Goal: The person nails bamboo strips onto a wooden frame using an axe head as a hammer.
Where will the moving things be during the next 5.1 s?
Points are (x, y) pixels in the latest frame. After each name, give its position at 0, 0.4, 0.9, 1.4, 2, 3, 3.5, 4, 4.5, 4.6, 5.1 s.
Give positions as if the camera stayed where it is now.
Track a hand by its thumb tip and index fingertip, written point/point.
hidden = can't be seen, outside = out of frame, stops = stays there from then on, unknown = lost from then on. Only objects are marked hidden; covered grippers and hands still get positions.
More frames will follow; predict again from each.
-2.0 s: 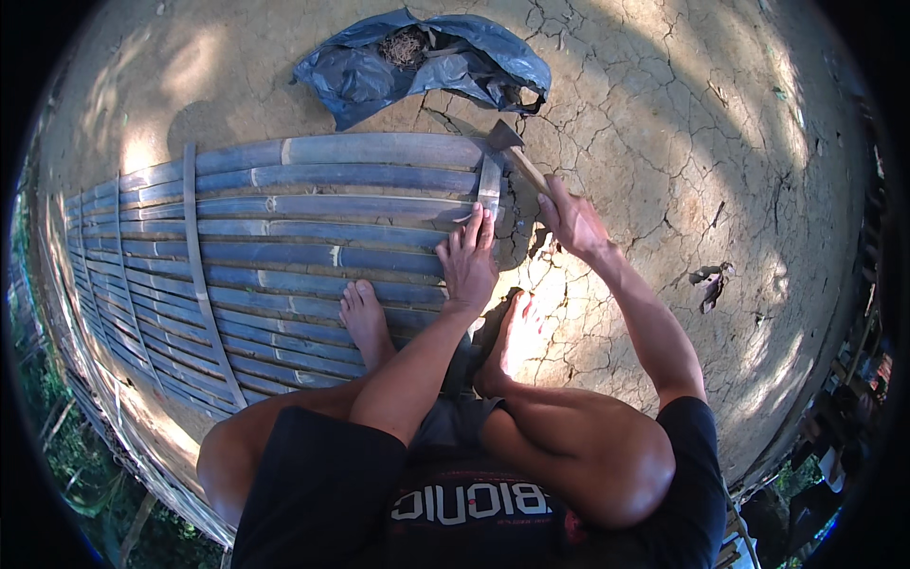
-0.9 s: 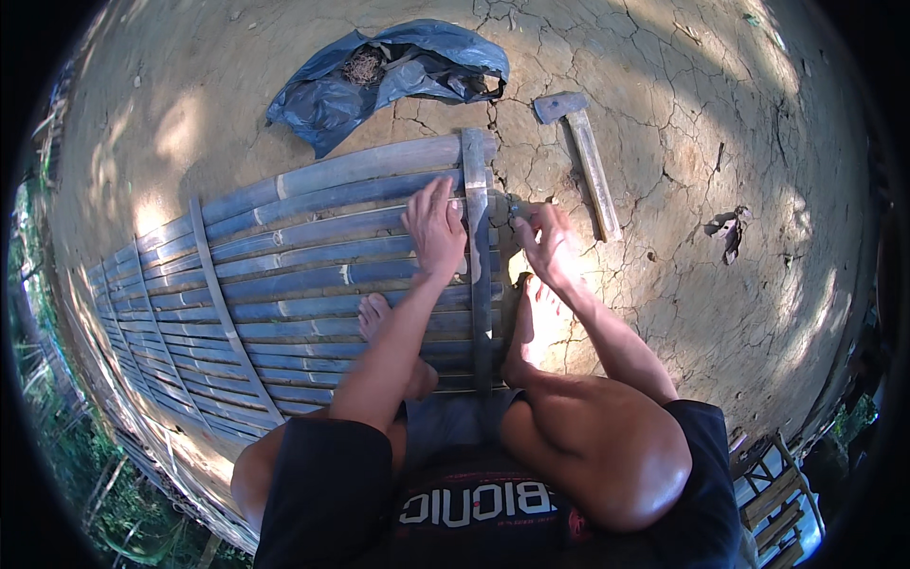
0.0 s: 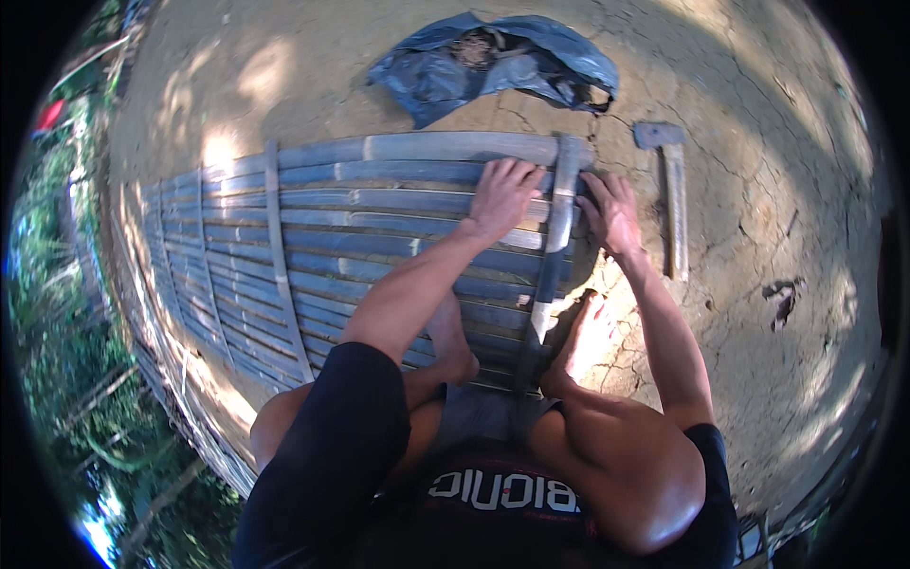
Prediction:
left hand: (535, 196)/(541, 170) (539, 197)/(541, 171) (544, 196)/(547, 171) (538, 197)/(542, 174) (530, 195)/(537, 174) (528, 197)/(536, 173) (530, 197)/(537, 174) (505, 105)/(506, 92) (481, 70)/(483, 67) (480, 68)/(479, 66) (527, 141)/(526, 134)
right hand: (580, 200)/(584, 175) (585, 201)/(586, 174) (590, 200)/(591, 175) (586, 201)/(587, 177) (581, 215)/(593, 208) (538, 245)/(565, 240) (540, 246)/(565, 236) (543, 243)/(572, 240) (558, 241)/(571, 247) (558, 241)/(570, 247) (659, 219)/(680, 209)

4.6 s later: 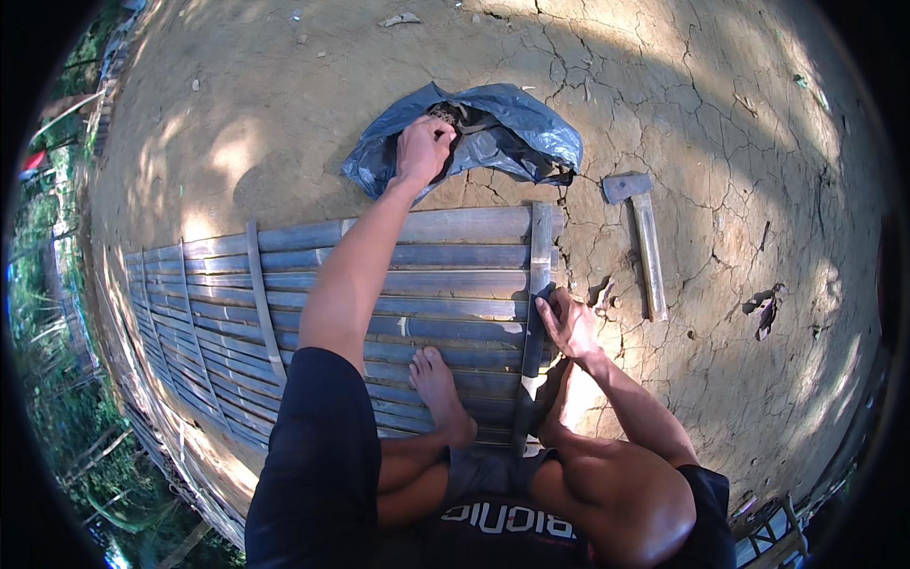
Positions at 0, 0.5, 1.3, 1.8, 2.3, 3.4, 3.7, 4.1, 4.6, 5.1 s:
small axe with wooden handle: (647, 240) (641, 231) (594, 256) (644, 263) (599, 266) (630, 299) (613, 302) (614, 307) (615, 306) (606, 312)
small metal nail: hidden (494, 220) (495, 254) (476, 233) (521, 239) (533, 229) (535, 254) (525, 269) (530, 273) (536, 273)
left hand: (449, 136)/(448, 134) (501, 212)/(500, 204) (496, 255)/(494, 251) (477, 235)/(474, 232) (520, 243)/(521, 241) (534, 235)/(534, 229) (533, 257)/(533, 254) (524, 269)/(525, 267) (528, 272)/(526, 270) (534, 274)/(532, 272)
right hand: (540, 302)/(552, 305) (635, 266)/(655, 252) (575, 278)/(578, 270) (621, 280)/(628, 274) (583, 290)/(589, 290) (615, 313)/(613, 320) (600, 322)/(601, 320) (603, 330)/(613, 317) (604, 329)/(609, 323) (599, 341)/(610, 324)

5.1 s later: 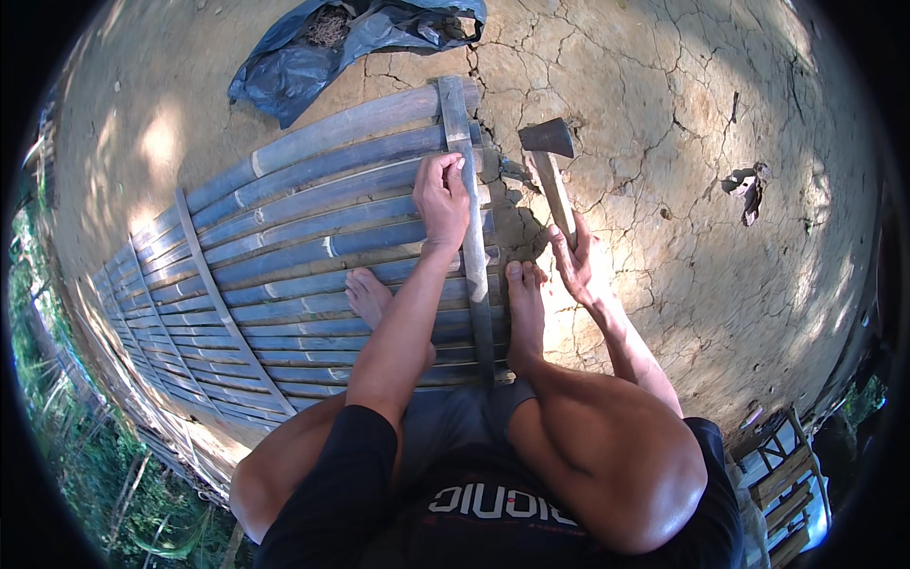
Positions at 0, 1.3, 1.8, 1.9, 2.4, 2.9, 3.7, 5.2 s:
small axe with wooden handle: (553, 192) (656, 212) (515, 196) (508, 194) (513, 196) (514, 197) (506, 199) (602, 166)
left hand: (458, 160)/(455, 159) (454, 165)/(454, 159) (457, 165)/(455, 161) (460, 165)/(458, 161) (457, 171)/(458, 163) (459, 167)/(458, 163) (459, 167)/(457, 167) (472, 208)/(455, 208)
right hand: (551, 226)/(563, 208) (641, 224)/(645, 219) (529, 232)/(536, 207) (526, 232)/(532, 205) (530, 232)/(535, 208) (528, 231)/(531, 205) (526, 234)/(530, 207) (499, 173)/(496, 145)

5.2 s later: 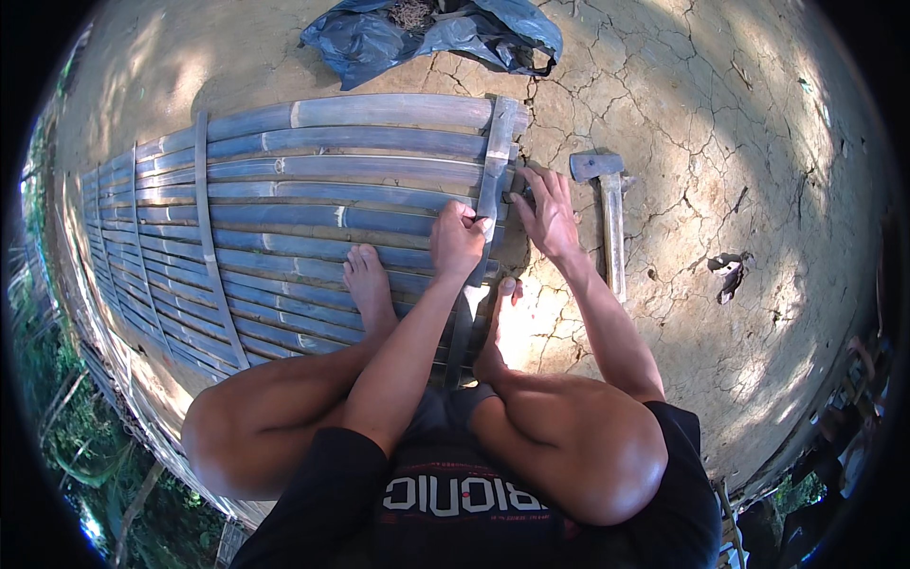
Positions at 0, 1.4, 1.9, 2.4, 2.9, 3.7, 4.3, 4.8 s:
small axe with wooden handle: (611, 220) (611, 220) (611, 220) (611, 220) (611, 220) (601, 217) (546, 178) (543, 224)
right hand: (519, 197)/(525, 172) (521, 169)/(524, 147) (506, 222)/(514, 199) (511, 218)/(517, 198) (511, 220)/(516, 199) (596, 225)/(602, 226) (550, 198)/(562, 207) (548, 243)/(555, 219)

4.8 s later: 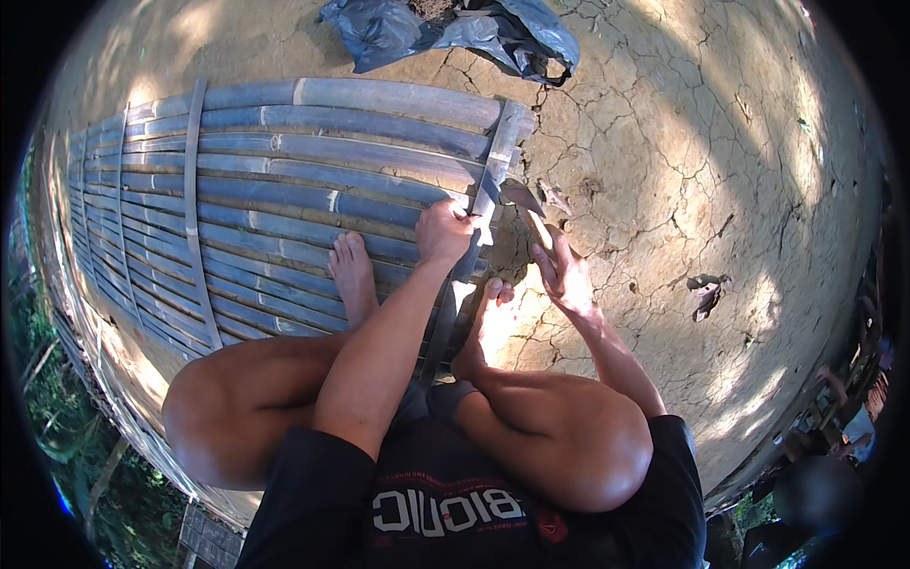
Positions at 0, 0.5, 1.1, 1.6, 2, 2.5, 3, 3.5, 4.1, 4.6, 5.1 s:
small axe with wooden handle: (537, 230) (526, 222) (524, 222) (538, 228) (548, 246) (523, 211) (515, 217) (516, 217) (634, 249) stops
left hand: (481, 220)/(462, 221) (482, 222)/(462, 227) (483, 222)/(463, 224) (483, 223)/(463, 226) (482, 221)/(463, 224) (482, 216)/(460, 222) (482, 221)/(463, 224) (482, 219)/(464, 222) (479, 217)/(458, 215) (453, 148)/(456, 131) (452, 155)/(457, 141)
right hand: (540, 249)/(549, 227) (524, 242)/(535, 234) (525, 240)/(539, 232) (525, 242)/(537, 238) (522, 237)/(535, 233) (516, 232)/(529, 224) (516, 237)/(530, 230) (514, 236)/(526, 231) (616, 256)/(640, 250) (482, 208)/(497, 209) (515, 171)/(524, 151)

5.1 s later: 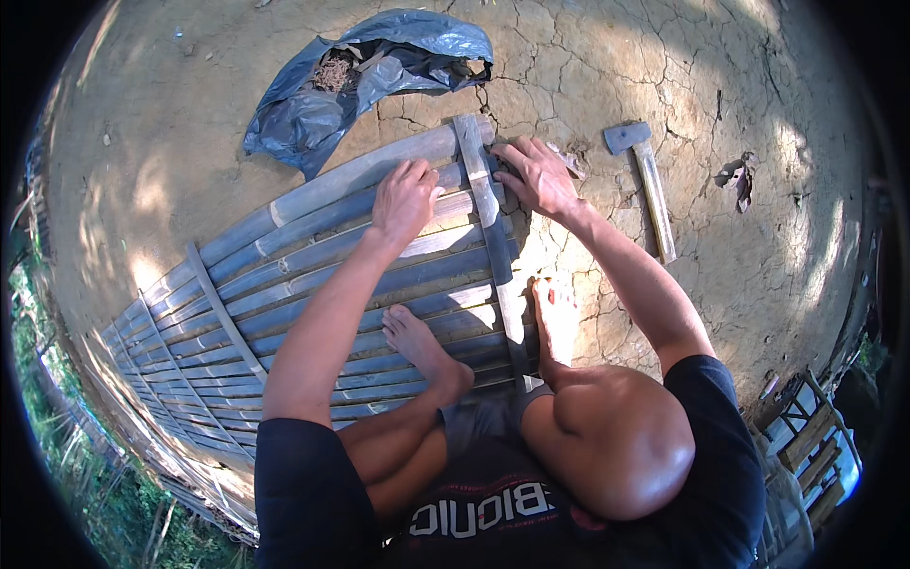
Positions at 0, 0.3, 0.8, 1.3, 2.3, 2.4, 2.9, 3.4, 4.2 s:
left hand: (439, 191)/(435, 177) (437, 193)/(436, 179) (440, 193)/(438, 174) (436, 193)/(434, 172) (347, 86)/(348, 81) (340, 87)/(340, 86) (347, 82)/(343, 82) (342, 81)/(332, 85) (511, 224)/(515, 215)
right hand: (502, 174)/(499, 151) (504, 174)/(501, 150) (504, 174)/(501, 148) (499, 175)/(498, 149) (504, 169)/(501, 146) (505, 168)/(502, 147) (508, 168)/(506, 148) (550, 154)/(546, 150) (525, 223)/(521, 217)

